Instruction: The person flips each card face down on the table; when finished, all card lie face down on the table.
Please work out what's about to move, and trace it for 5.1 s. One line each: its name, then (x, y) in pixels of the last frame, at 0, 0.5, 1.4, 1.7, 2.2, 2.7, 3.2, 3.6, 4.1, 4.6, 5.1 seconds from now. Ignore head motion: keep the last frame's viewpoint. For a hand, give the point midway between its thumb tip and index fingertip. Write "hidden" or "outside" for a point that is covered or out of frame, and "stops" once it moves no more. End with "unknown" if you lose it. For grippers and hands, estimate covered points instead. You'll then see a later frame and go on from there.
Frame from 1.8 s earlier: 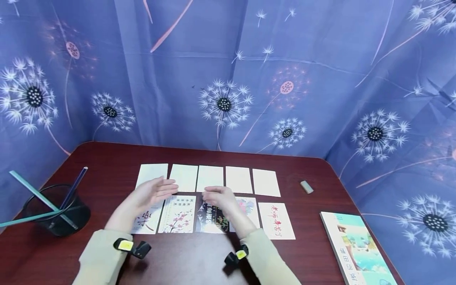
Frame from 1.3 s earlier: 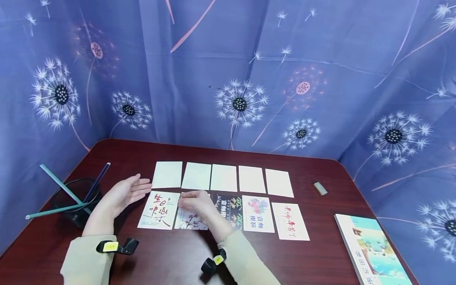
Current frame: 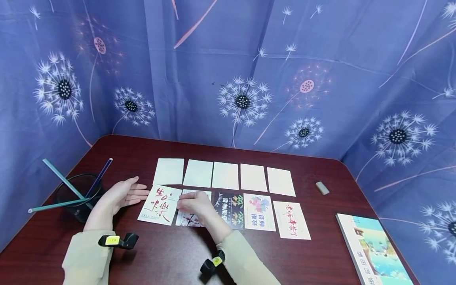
white birthday card with large red calligraphy: (160, 205) (160, 204) (156, 204) (156, 200) (160, 192) (158, 197) (159, 202) stops
left hand: (143, 183) (146, 186) (147, 188) (149, 182) (155, 171) (156, 177) (156, 183) (156, 184) (169, 185) (175, 185) (179, 187)
right hand: (180, 202) (179, 202) (154, 199) (155, 195) (162, 183) (170, 191) (176, 195) (179, 193) (189, 191) (210, 193) (212, 195)

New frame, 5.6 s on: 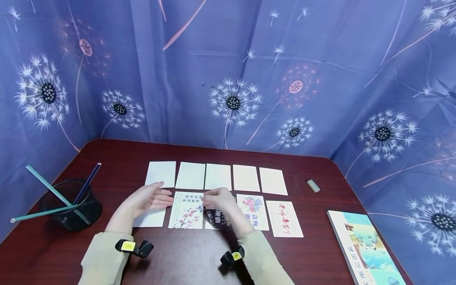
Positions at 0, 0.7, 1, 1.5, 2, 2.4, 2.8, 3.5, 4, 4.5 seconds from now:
card with pink blossom branch: (187, 210) (186, 208) (187, 208) (187, 207) (186, 204) (186, 198) (185, 193) (184, 204) (185, 207) (187, 208)
left hand: (169, 190) (173, 191) (175, 192) (174, 192) (174, 185) (177, 177) (179, 176) (180, 189) stops
right hand: (205, 197) (205, 197) (205, 196) (186, 198) (184, 194) (186, 186) (190, 185) (201, 198) (201, 198) (204, 195)

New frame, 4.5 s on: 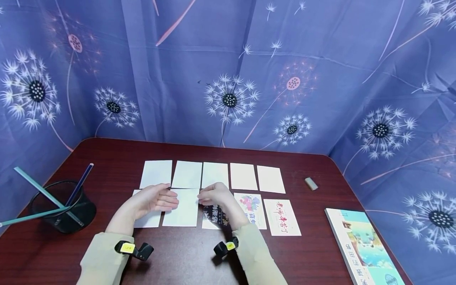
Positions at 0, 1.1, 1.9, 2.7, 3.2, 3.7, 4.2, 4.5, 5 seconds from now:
dark card with flowers and white lettering: (217, 211) (217, 211) (217, 211) (219, 209) (219, 208) (220, 207) (220, 203) (221, 198) (218, 194)
left hand: (175, 191) (201, 186) (201, 191) (203, 192) (206, 195) (207, 193) (210, 187) (212, 183) (211, 182)
right hand: (201, 195) (231, 194) (235, 198) (234, 199) (230, 196) (218, 197) (220, 193) (222, 187) (228, 186)

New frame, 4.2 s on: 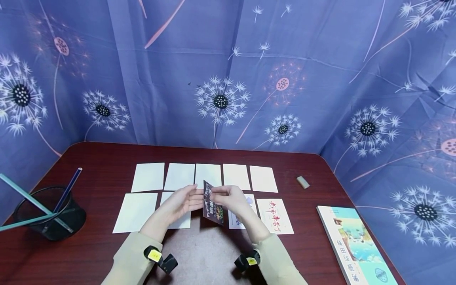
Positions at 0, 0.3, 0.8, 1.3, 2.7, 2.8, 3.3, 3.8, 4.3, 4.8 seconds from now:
left hand: (202, 188) (205, 184) (203, 183) (200, 189) (211, 194) (215, 194) (225, 190) stops
right hand: (212, 194) (214, 188) (220, 187) (223, 198) (233, 198) (238, 197) (256, 198) stops

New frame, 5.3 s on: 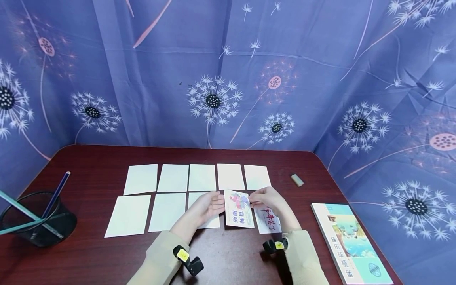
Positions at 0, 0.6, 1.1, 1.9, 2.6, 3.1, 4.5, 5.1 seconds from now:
card with blue lettering and pink illustration: (239, 209) (238, 208) (238, 205) (235, 191) (238, 204) (236, 208) stops
left hand: (224, 195) (224, 196) (225, 191) (230, 182) (225, 189) (224, 194) (250, 198) (250, 199)
right hand: (251, 198) (236, 196) (234, 193) (239, 184) (249, 195) (248, 202) (280, 199) (279, 203)

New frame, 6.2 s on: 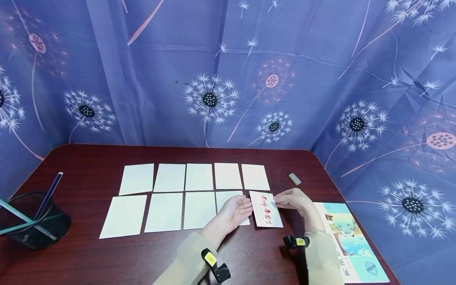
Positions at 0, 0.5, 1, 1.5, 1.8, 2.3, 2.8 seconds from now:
white card with a line of red lettering: (266, 209) (267, 208) (267, 206) (263, 197) (258, 191) (265, 204) (262, 206)
left hand: (250, 199) (253, 199) (253, 195) (254, 187) (254, 184) (249, 192) (248, 196)
right hand: (277, 200) (267, 196) (263, 195) (265, 186) (269, 183) (274, 196) (272, 200)

